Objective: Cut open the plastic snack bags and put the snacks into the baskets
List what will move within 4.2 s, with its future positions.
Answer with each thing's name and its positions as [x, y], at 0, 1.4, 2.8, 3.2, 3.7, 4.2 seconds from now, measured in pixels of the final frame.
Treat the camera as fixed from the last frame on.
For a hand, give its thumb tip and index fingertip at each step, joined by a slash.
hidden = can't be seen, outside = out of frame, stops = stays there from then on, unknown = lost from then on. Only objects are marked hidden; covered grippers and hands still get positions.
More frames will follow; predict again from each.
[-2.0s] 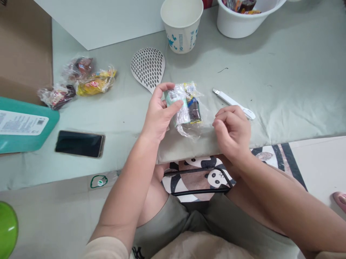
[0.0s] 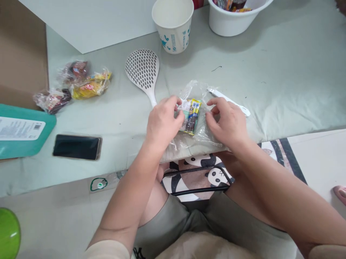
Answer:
clear plastic wrapper: [192, 121] [189, 121] [186, 112] [188, 110] stops
left hand: [179, 112]/[183, 107] [164, 101]/[160, 87] [167, 134]/[171, 136] [175, 141]/[180, 135] [156, 138]/[152, 144] [156, 133]/[155, 137]
right hand: [208, 114]/[205, 107] [217, 108]/[215, 92] [202, 138]/[203, 142] [202, 138]/[203, 142] [202, 139]/[204, 142] [203, 140]/[206, 143]

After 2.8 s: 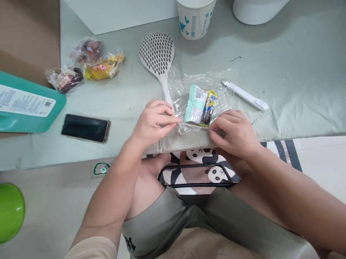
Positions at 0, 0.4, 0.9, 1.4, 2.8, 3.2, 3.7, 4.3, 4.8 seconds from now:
clear plastic wrapper: [199, 101] [200, 99] [198, 98] [199, 97] [201, 106] [228, 107] [228, 107] [228, 107] [217, 96]
green snack packet with dark snack bars: [200, 106] [200, 106] [200, 106] [200, 106] [230, 82] [247, 65] [253, 24] outside outside
left hand: [177, 121]/[181, 124] [184, 130]/[190, 124] [166, 122]/[162, 129] [168, 117]/[166, 121] [184, 119]/[185, 125] [227, 85]/[220, 88] [288, 3]/[275, 21] [231, 21]/[231, 3] [195, 76]/[188, 67]
right hand: [212, 129]/[213, 133] [213, 129]/[213, 133] [213, 130]/[214, 133] [214, 132]/[217, 134] [240, 89]/[237, 70] [268, 69]/[261, 53] [276, 61]/[285, 34] [256, 72]/[255, 63] [251, 81]/[254, 73]

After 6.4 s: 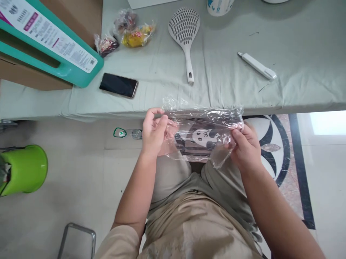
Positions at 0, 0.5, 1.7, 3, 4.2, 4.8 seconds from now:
clear plastic wrapper: [201, 131] [208, 132] [201, 134] [203, 129] [203, 136] [187, 136]
left hand: [170, 116]/[165, 117] [188, 128]/[183, 128] [159, 115]/[173, 129] [176, 124]/[175, 119] [174, 126]/[176, 131] [180, 128]/[176, 120]
right hand: [232, 128]/[229, 130] [227, 132]/[226, 133] [223, 141]/[223, 136] [223, 136]/[225, 142] [234, 136]/[233, 142] [210, 155]/[205, 143]

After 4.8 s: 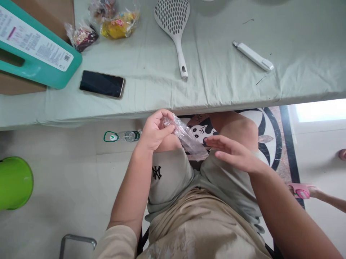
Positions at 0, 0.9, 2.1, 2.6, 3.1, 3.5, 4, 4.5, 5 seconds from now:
clear plastic wrapper: [185, 137] [214, 156] [212, 148] [209, 147] [206, 155] [205, 151] [208, 139] [205, 135] [205, 132]
left hand: [176, 128]/[171, 121] [198, 155]/[211, 136] [212, 140]/[222, 143] [211, 160]/[206, 162] [215, 165]/[216, 153] [211, 157]/[210, 153] [209, 145]/[203, 138] [208, 139]/[204, 137] [212, 136]/[206, 134]
right hand: [210, 155]/[204, 142] [219, 170]/[200, 178] [215, 169]/[211, 174] [210, 159]/[201, 155] [209, 170]/[212, 171] [207, 162]/[206, 166] [212, 141]/[208, 138] [208, 135]/[210, 137] [205, 133]/[205, 133]

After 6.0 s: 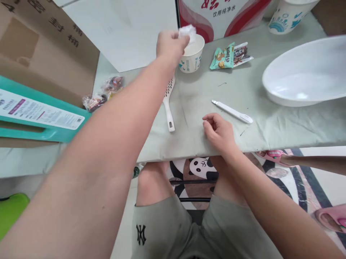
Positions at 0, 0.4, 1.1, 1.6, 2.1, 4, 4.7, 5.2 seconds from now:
clear bag of yellow snacks: [116, 91] [116, 91] [124, 95] [133, 99] [101, 79] [188, 123] [186, 120] [187, 119]
white utility knife: [233, 112] [233, 112] [233, 112] [233, 112] [233, 112] [219, 133] [209, 135] hidden
right hand: [205, 124]/[202, 123] [202, 128]/[201, 129] [201, 131]/[201, 134] [201, 132]/[201, 135] [201, 131]/[201, 134] [208, 142]/[212, 145] [195, 145]/[193, 138] unknown

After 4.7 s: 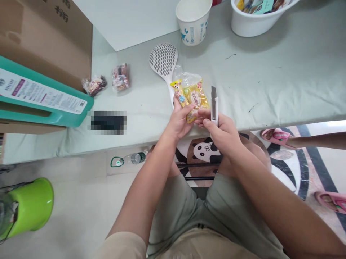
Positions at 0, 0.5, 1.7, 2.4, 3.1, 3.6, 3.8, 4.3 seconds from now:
clear bag of yellow snacks: [191, 95] [192, 94] [189, 93] [188, 95] [190, 95] [194, 94] [199, 94] [197, 94]
white utility knife: [215, 109] hidden [202, 122] [201, 129] [306, 84] [265, 97] stops
left hand: [198, 102]/[181, 84] [201, 108]/[187, 85] [197, 107]/[183, 86] [195, 106]/[180, 84] [195, 107]/[182, 85] [192, 98]/[188, 85] [196, 99]/[192, 84] [195, 99]/[193, 85]

